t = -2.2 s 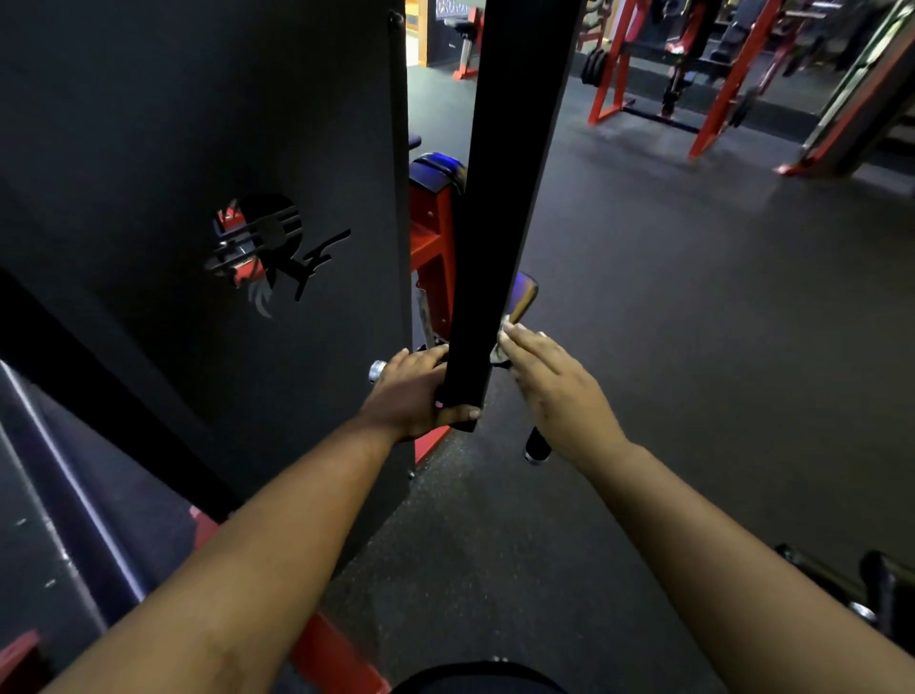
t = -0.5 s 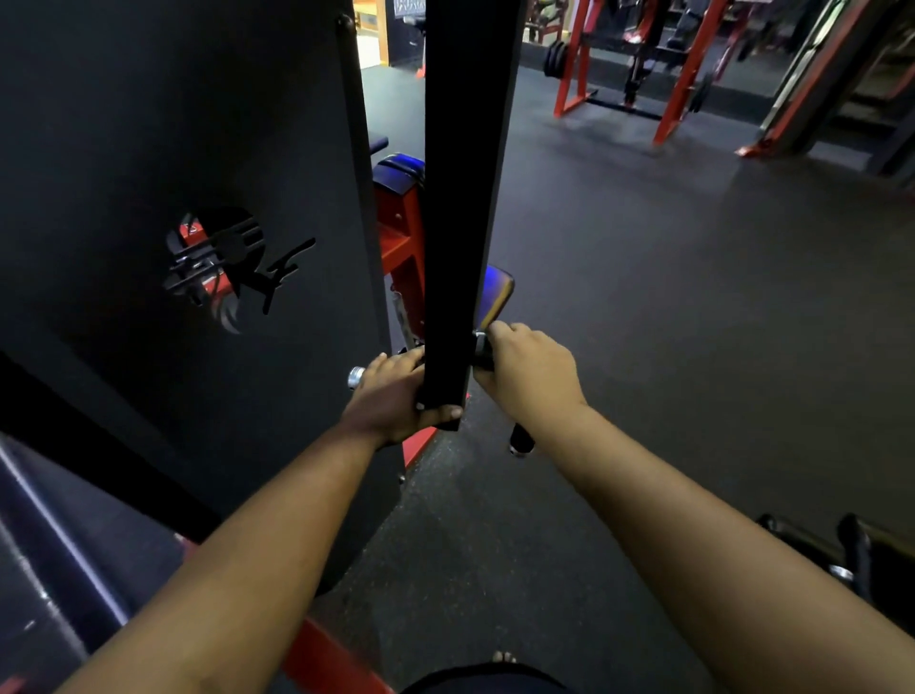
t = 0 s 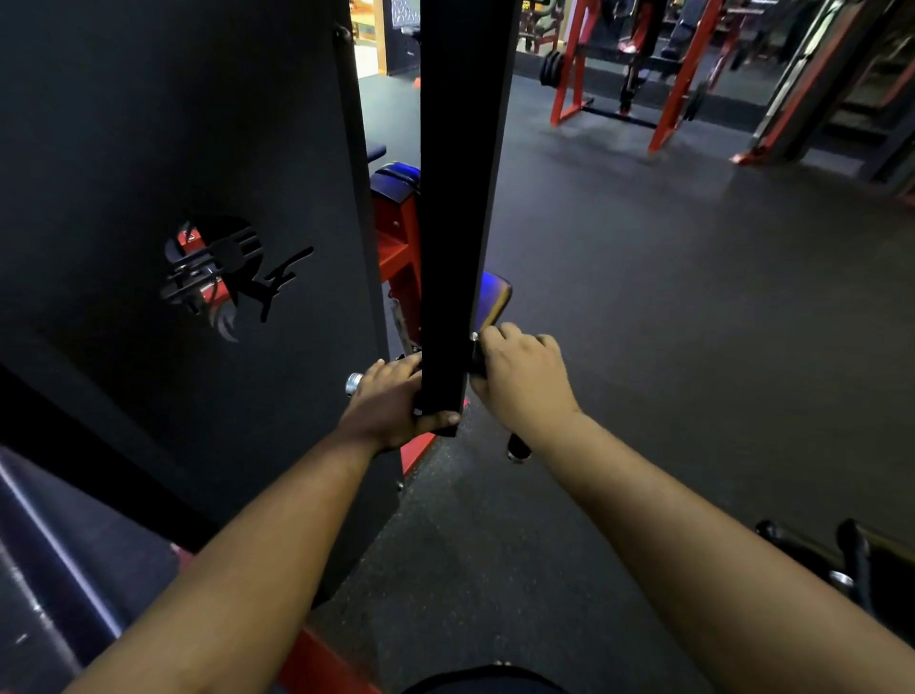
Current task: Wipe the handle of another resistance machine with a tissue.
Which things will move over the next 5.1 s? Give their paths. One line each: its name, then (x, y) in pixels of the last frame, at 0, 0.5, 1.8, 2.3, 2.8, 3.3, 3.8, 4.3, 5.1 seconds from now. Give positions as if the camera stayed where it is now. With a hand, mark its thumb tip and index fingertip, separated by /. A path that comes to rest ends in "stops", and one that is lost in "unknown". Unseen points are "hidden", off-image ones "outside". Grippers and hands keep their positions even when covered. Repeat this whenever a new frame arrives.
white tissue: (476, 341) (487, 347) (527, 397) (508, 364) (481, 346) (536, 452) (551, 438) (511, 393) (396, 345)
left hand: (457, 418)/(440, 369) (458, 416)/(443, 363) (457, 417)/(442, 366) (458, 414)/(442, 369) (456, 415)/(441, 368) (455, 420)/(412, 365) (459, 425)/(396, 382) (447, 424)/(393, 391) (493, 347)/(423, 379)
right hand: (482, 364)/(488, 345) (488, 393)/(497, 338) (525, 438)/(497, 414) (526, 399)/(497, 364) (494, 358)/(481, 320) (516, 458)/(515, 418) (534, 467)/(518, 440) (502, 406)/(503, 415) (407, 345)/(389, 342)

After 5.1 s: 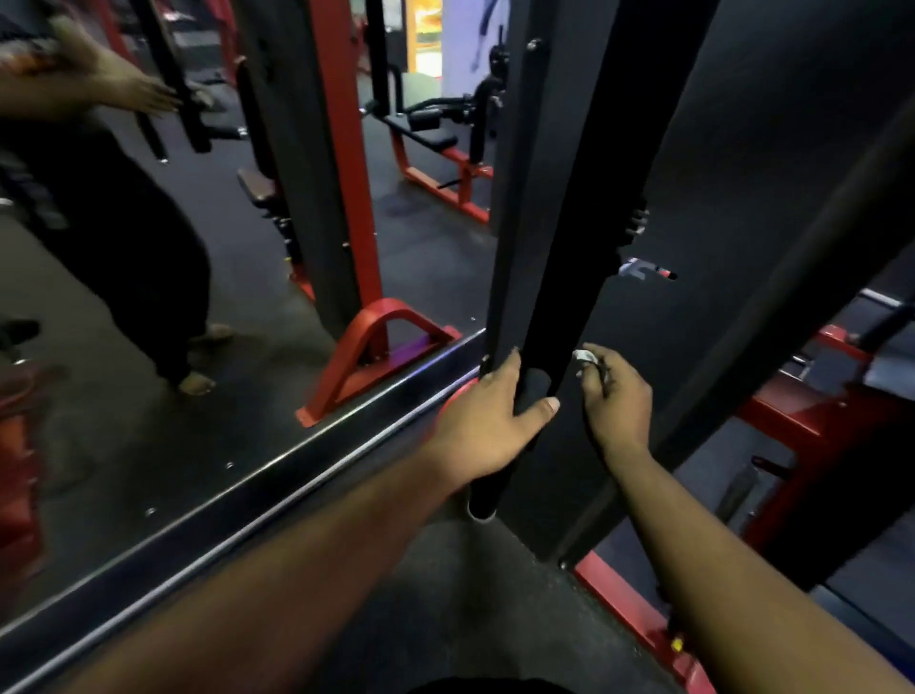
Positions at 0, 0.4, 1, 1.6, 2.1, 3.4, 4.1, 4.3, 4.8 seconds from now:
white tissue: (585, 358) (557, 348) (556, 350) hidden hidden (547, 348) (547, 346) (534, 345) (531, 344)
left hand: (556, 398)/(523, 345) (549, 390)/(506, 347) (591, 358)/(539, 397) (581, 357)/(534, 385) (577, 356)/(515, 381) (576, 356)/(524, 385) (564, 352)/(509, 387) stops
right hand: (590, 371)/(586, 350) (554, 382)/(535, 377) (551, 401)/(534, 386) (550, 407)/(530, 382) (542, 401)/(521, 376) (533, 437)/(522, 382) (535, 432)/(501, 381) (525, 428)/(514, 372) (528, 383)/(509, 367)

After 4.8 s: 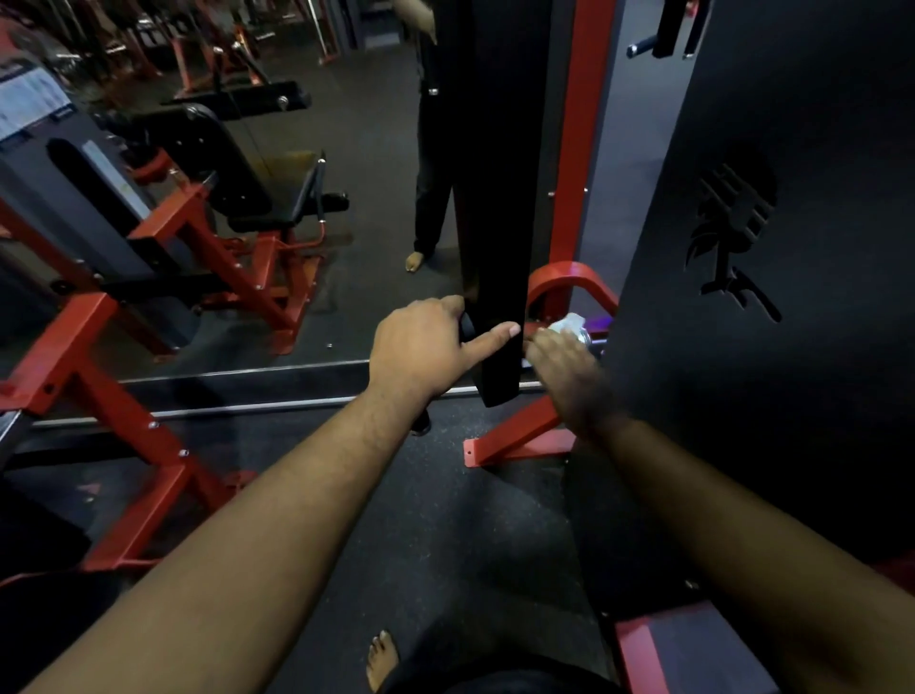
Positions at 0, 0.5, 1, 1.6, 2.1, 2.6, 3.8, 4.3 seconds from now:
white tissue: (569, 329) (562, 373) (544, 359) (577, 332) (571, 322) (564, 342) (541, 398) (580, 560)
left hand: (516, 324)/(451, 338) (516, 321)/(453, 337) (512, 319)/(454, 333) (515, 318)/(455, 331) (515, 319)/(453, 332) (516, 317)/(454, 335) (503, 346)/(464, 304) (496, 457)/(483, 361)
right hand: (546, 368)/(528, 340) (574, 366)/(570, 360) (556, 312)/(534, 330) (604, 304)/(578, 324) (590, 287)/(560, 317) (539, 389)/(533, 340) (545, 393)/(536, 380) (598, 577)/(579, 561)

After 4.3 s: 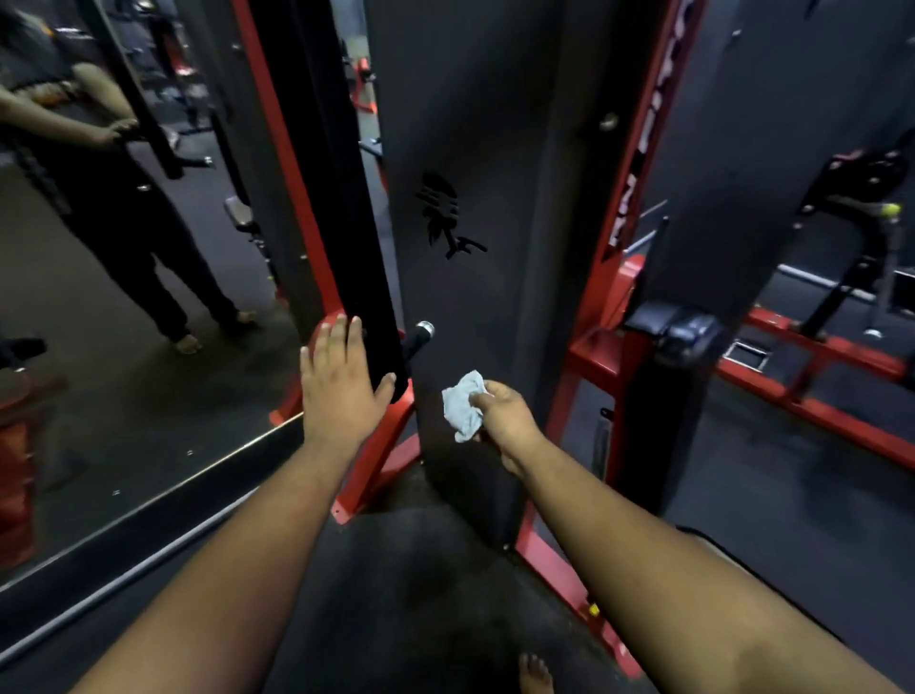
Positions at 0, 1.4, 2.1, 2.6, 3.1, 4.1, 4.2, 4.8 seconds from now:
white tissue: (463, 405) outside outside (859, 309) (716, 245) (606, 182) stops
left hand: (389, 381)/(352, 325) outside outside (839, 330)/(789, 312) (703, 261)/(665, 247) (575, 230)/(569, 242) (576, 225)/(567, 239) (576, 221)/(554, 232)
right hand: (476, 408)/(463, 403) outside outside (856, 301)/(855, 307) (718, 240)/(713, 243) (607, 177)/(616, 189) (612, 179)/(608, 191) (615, 187)/(605, 189)

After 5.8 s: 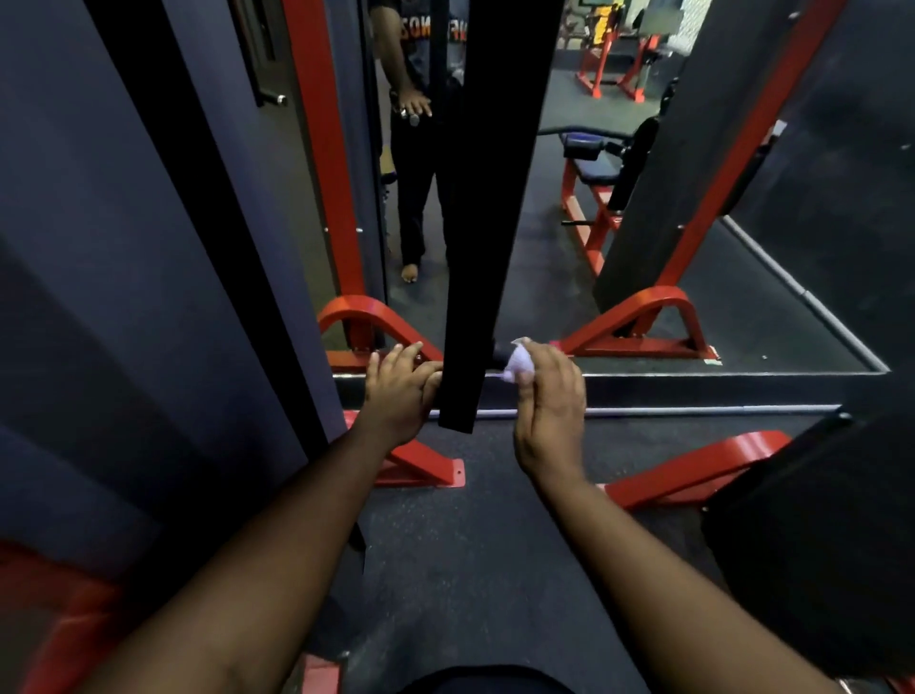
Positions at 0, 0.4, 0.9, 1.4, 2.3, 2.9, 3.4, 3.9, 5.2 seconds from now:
white tissue: (518, 362) (533, 359) (567, 382) (524, 342) (494, 334) (496, 352) (496, 349) (524, 367) (536, 448)
right hand: (526, 371)/(519, 352) (545, 369)/(533, 351) (560, 393)/(552, 374) (546, 341)/(524, 339) (501, 340)/(505, 362) (500, 367)/(502, 365) (500, 361)/(504, 365) (530, 378)/(522, 364) (557, 433)/(524, 443)

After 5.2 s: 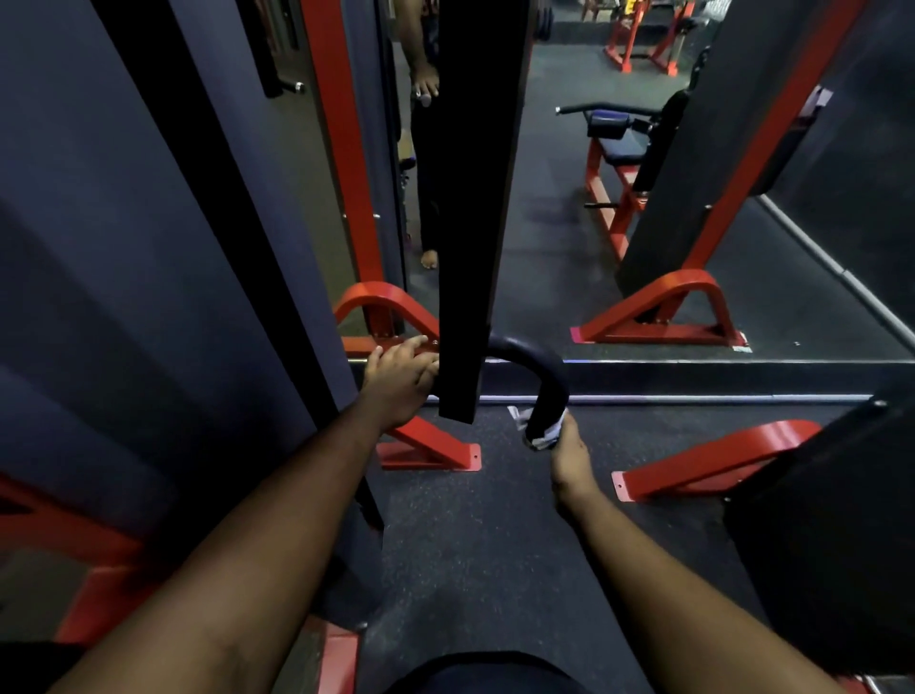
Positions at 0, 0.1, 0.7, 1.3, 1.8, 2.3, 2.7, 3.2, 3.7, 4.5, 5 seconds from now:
white tissue: (538, 428) (534, 419) (515, 365) (507, 347) (501, 331) (551, 356) (553, 385) (529, 354) (534, 382) (516, 486) (452, 473)
left hand: (436, 362)/(436, 365) (433, 364)/(435, 365) (435, 362)/(440, 363) (435, 362)/(440, 358) (434, 364)/(436, 368) (431, 366)/(430, 364) (431, 363)/(428, 360) (431, 364)/(432, 361) (433, 358)/(432, 355) (426, 377)/(422, 360) (446, 494)/(451, 497)
right hand: (559, 413)/(526, 423) (558, 389)/(526, 408) (516, 281)/(513, 360) (499, 302)/(512, 356) (522, 317)/(519, 350) (566, 337)/(530, 355) (547, 376)/(551, 367) (527, 350)/(533, 333) (522, 389)/(547, 372) (510, 472)/(507, 466) (446, 492)/(457, 449)

